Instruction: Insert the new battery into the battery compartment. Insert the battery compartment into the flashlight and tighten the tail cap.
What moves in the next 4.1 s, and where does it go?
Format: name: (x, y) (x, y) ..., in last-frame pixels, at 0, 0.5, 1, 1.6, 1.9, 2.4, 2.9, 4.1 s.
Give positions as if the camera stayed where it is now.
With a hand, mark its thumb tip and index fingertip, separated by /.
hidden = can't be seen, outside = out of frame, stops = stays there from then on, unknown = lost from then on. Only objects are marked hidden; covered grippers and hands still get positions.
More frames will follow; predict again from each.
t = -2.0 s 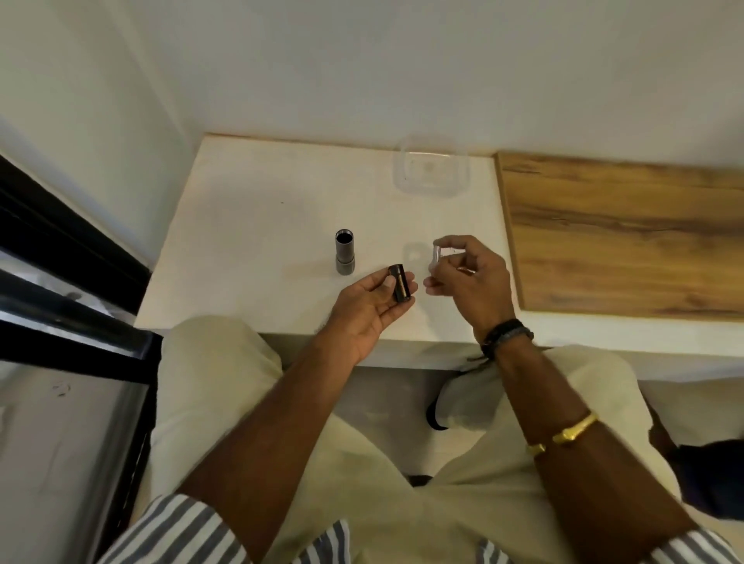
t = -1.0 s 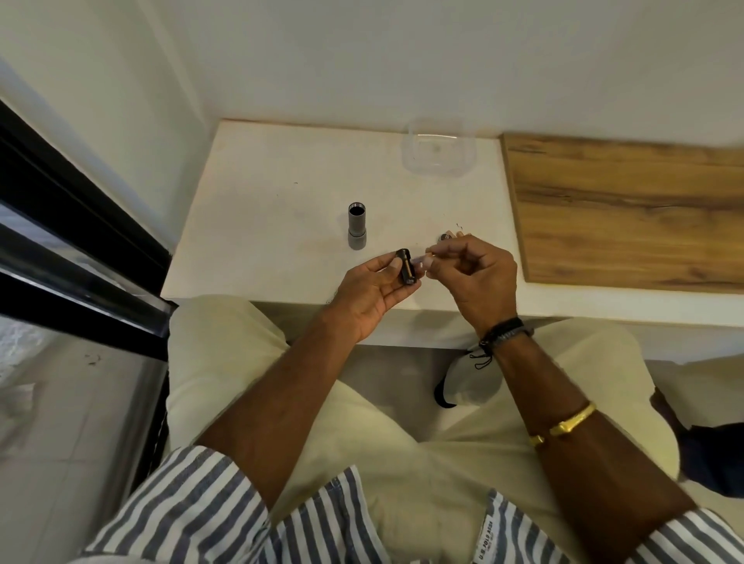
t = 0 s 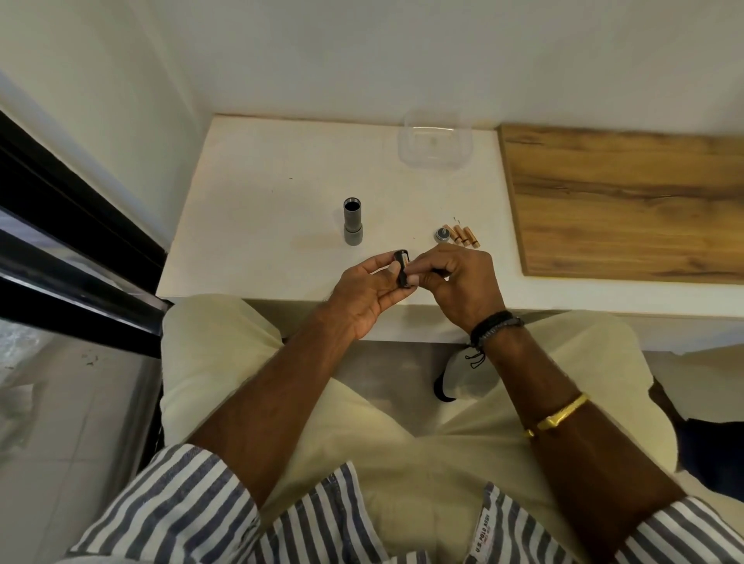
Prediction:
black battery holder: (402, 269) (398, 265) (405, 262) (418, 247) (421, 245) (427, 234) (417, 249) hidden
gray metal flashlight: (352, 221) (352, 221) (352, 221) (352, 221) (353, 218) (375, 249) (387, 260) (385, 258)
left hand: (398, 267)/(403, 259) (393, 262)/(398, 256) (392, 259)/(393, 260) (363, 223)/(329, 206) (365, 221)/(353, 216) (380, 258)/(373, 246) (390, 267)/(386, 247) (382, 265)/(383, 247)
right hand: (414, 272)/(409, 267) (409, 274)/(405, 259) (409, 267)/(411, 251) (429, 249)/(436, 241) (433, 249)/(439, 240) (442, 238)/(448, 230) (425, 251)/(428, 240) (436, 243)/(443, 234)

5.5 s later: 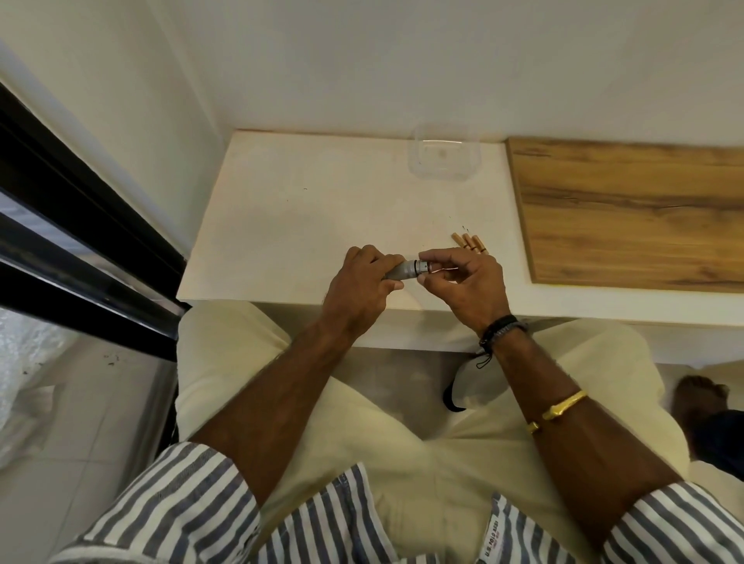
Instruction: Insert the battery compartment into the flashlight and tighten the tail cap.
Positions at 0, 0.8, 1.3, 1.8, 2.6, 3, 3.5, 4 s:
right hand: (424, 274)/(423, 253) (424, 280)/(419, 260) (422, 254)/(430, 284) (420, 280)/(415, 253) (419, 278)/(419, 254) (425, 260)/(428, 276) (423, 274)/(419, 255) (432, 250)/(431, 286)

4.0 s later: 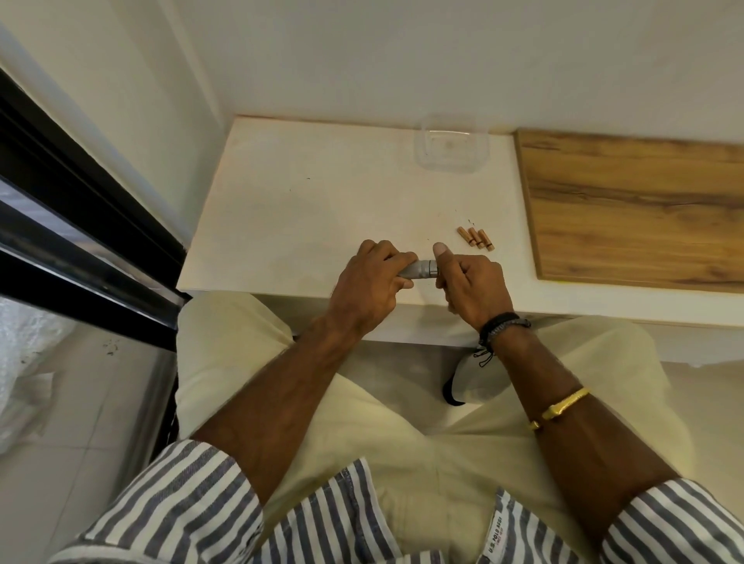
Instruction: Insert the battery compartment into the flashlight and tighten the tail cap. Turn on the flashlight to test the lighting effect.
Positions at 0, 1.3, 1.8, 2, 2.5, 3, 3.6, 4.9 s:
gray metal flashlight: (413, 270) (409, 270) (417, 276) (414, 269) (414, 260) (451, 269) (459, 263) (475, 218)
flashlight tail cap: (435, 269) (431, 267) (435, 258) (437, 254) (441, 244) (484, 258) (495, 254) (491, 229)
left hand: (407, 279)/(410, 257) (404, 276)/(407, 256) (414, 284)/(416, 271) (413, 275)/(413, 260) (419, 268)/(411, 244) (344, 220)/(381, 235) (329, 214)/(375, 231) (323, 217)/(367, 232)
right hand: (438, 245)/(436, 281) (429, 262)/(431, 267) (431, 253)/(450, 288) (434, 245)/(442, 281) (432, 248)/(431, 247) (482, 252)/(466, 250) (492, 249)/(479, 239) (459, 227)/(475, 210)

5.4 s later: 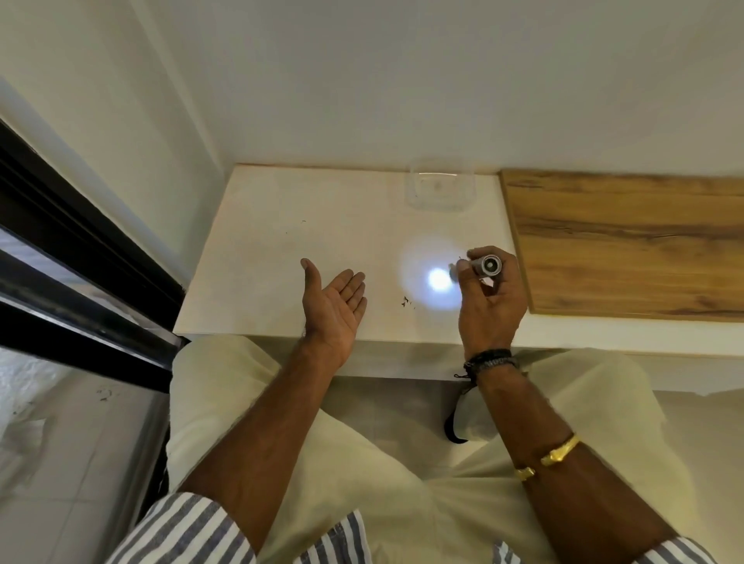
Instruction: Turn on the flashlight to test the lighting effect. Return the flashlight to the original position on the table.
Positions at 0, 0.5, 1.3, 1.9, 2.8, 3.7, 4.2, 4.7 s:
gray metal flashlight: (475, 269) (469, 273) (467, 296) (458, 292) (387, 249) (367, 162) (367, 159) (368, 151)
flashlight tail cap: (492, 265) (506, 272) (503, 288) (485, 274) (393, 236) (369, 148) (368, 145) (368, 137)
left hand: (310, 261)/(355, 271) (315, 260)/(361, 273) (332, 263)/(375, 280) (398, 291)/(387, 274) (386, 266)/(377, 247) (369, 176)/(368, 167) (369, 173)/(370, 164) (367, 163)/(369, 157)
right hand: (464, 265)/(473, 256) (485, 262)/(483, 255) (502, 283)/(481, 280) (475, 274)/(467, 275) (378, 248)/(391, 232) (367, 165)/(373, 152) (366, 161)/(372, 151) (368, 155)/(374, 144)

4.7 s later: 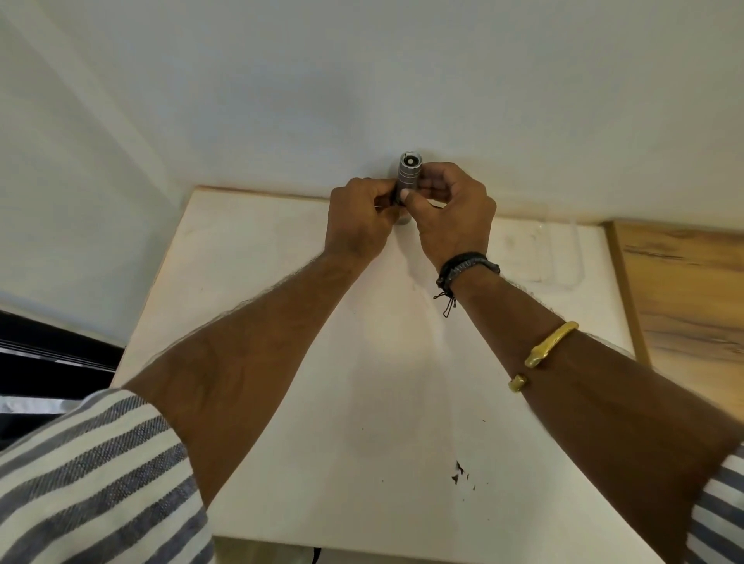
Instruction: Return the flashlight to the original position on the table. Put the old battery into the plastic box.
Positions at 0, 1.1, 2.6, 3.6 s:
copper-colored battery: (556, 432) (556, 432) (551, 336) (512, 251)
pair of copper-colored batteries: (592, 455) (592, 455) (586, 325) (532, 236)
left hand: (405, 202)/(408, 192) (538, 390)/(530, 363) (536, 325)/(534, 319) (501, 231)/(491, 228)
right hand: (409, 193)/(418, 174) (602, 374)/(610, 361) (572, 316)/(573, 316) (555, 234)/(535, 219)

